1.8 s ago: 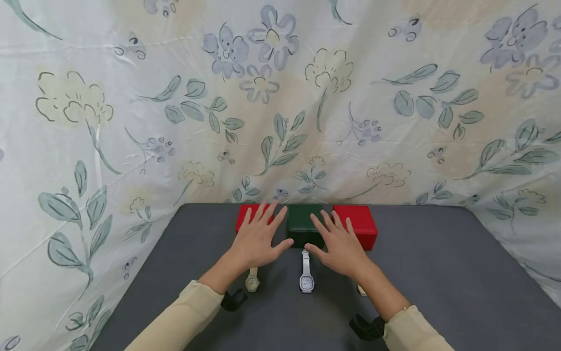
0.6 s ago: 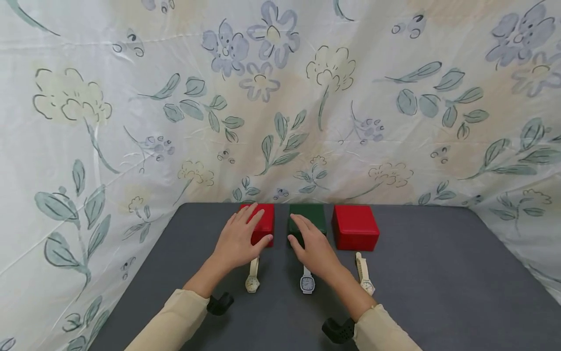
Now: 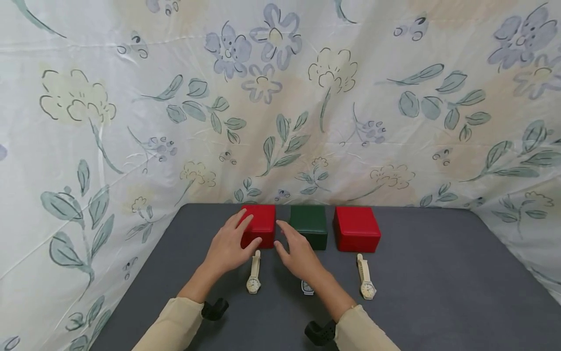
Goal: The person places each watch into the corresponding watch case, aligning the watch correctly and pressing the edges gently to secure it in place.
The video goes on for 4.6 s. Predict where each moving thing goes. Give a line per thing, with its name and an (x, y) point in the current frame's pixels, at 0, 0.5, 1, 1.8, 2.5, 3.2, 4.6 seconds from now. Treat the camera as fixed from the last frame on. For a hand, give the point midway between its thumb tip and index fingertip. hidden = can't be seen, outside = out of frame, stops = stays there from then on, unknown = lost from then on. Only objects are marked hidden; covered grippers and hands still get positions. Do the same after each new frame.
left hand: (256, 229) (250, 228) (249, 226) (248, 226) (247, 214) (252, 220) (260, 226)
right hand: (277, 234) (271, 233) (271, 228) (270, 230) stops

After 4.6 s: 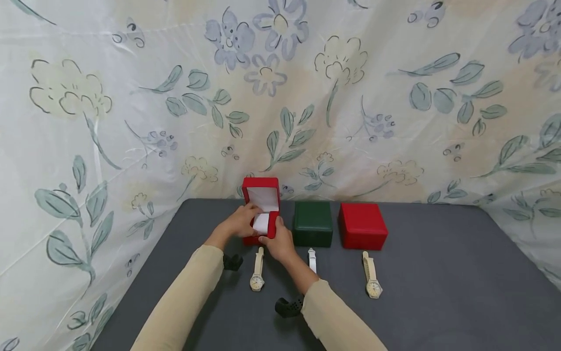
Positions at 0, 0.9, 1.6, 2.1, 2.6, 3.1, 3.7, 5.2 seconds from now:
white watch cushion: (261, 223) (257, 218) (245, 233) (240, 250) (238, 256) (245, 261) (256, 260) (261, 240)
cream strap watch: (257, 280) (257, 280) (257, 280) (257, 280) (258, 280) (260, 268) (273, 262) (268, 234)
left hand: (263, 224) (258, 218) (246, 234) (241, 250) (239, 257) (246, 261) (259, 258) (265, 238)
right hand: (269, 227) (269, 227) (267, 238) (260, 255) (256, 261) (261, 255) (269, 245) (275, 249)

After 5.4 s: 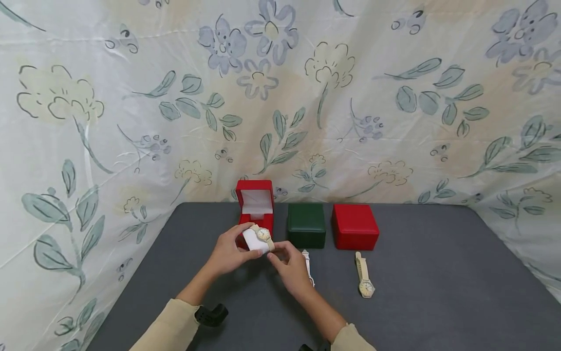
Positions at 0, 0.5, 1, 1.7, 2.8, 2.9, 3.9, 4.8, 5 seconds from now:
white watch cushion: (256, 241) (260, 241) (263, 238) (265, 234) (277, 243) (278, 242) (259, 227) (255, 225) (254, 225)
cream strap watch: (264, 235) (270, 237) (272, 235) (271, 232) (277, 242) (278, 242) (259, 225) (255, 223) (254, 222)
left hand: (259, 239) (264, 240) (267, 237) (267, 234) (276, 242) (277, 242) (259, 224) (254, 222) (253, 222)
right hand: (270, 251) (276, 252) (279, 251) (277, 246) (278, 241) (278, 241) (270, 235) (263, 233) (262, 232)

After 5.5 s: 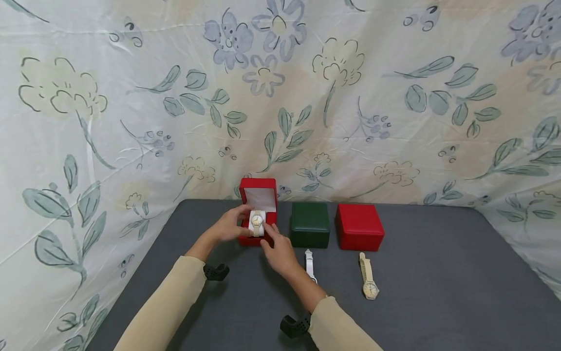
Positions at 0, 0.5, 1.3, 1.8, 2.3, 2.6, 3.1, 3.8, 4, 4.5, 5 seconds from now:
left hand: (255, 220) (255, 223) (251, 222) (240, 190) (245, 181) (246, 184) (246, 189) (244, 202) (245, 212) stops
right hand: (263, 232) (263, 235) (267, 232) (270, 229) (271, 230) (270, 229) (273, 224) (278, 213) (277, 216) (271, 222) (271, 219)

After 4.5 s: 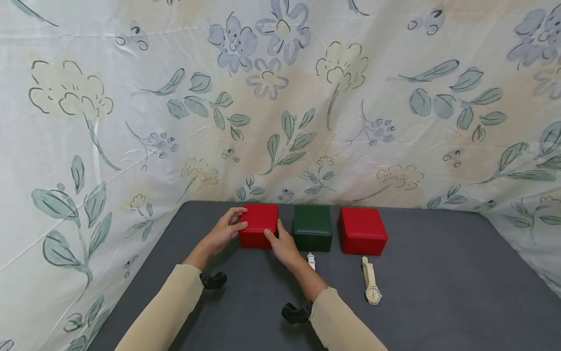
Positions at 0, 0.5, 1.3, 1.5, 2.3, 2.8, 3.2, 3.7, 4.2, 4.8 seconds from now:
left hand: (248, 218) (247, 213) (272, 208) (281, 211) (307, 223) (304, 224) (301, 223) (304, 216) (303, 201) (305, 206)
right hand: (273, 224) (273, 221) (312, 210) (318, 212) (322, 221) (325, 226) (326, 232) stops

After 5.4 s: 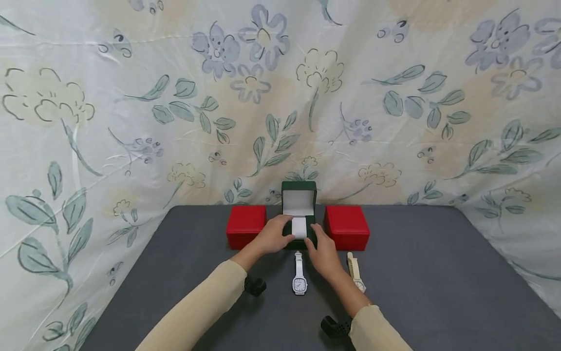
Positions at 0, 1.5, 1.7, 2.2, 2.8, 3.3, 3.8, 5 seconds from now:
white watch cushion: (299, 227) (300, 225) (300, 222) (298, 224) (291, 240) (282, 250) (280, 258) (288, 267)
white strap watch: (300, 284) (300, 284) (300, 284) (300, 284) (300, 284) (300, 284) (300, 284) (305, 269)
left hand: (295, 226) (302, 226) (302, 223) (300, 225) (294, 240) (286, 250) (283, 259) (293, 268)
right hand: (309, 233) (309, 232) (310, 232) (311, 232) (314, 239) (310, 248) (300, 265) (300, 265)

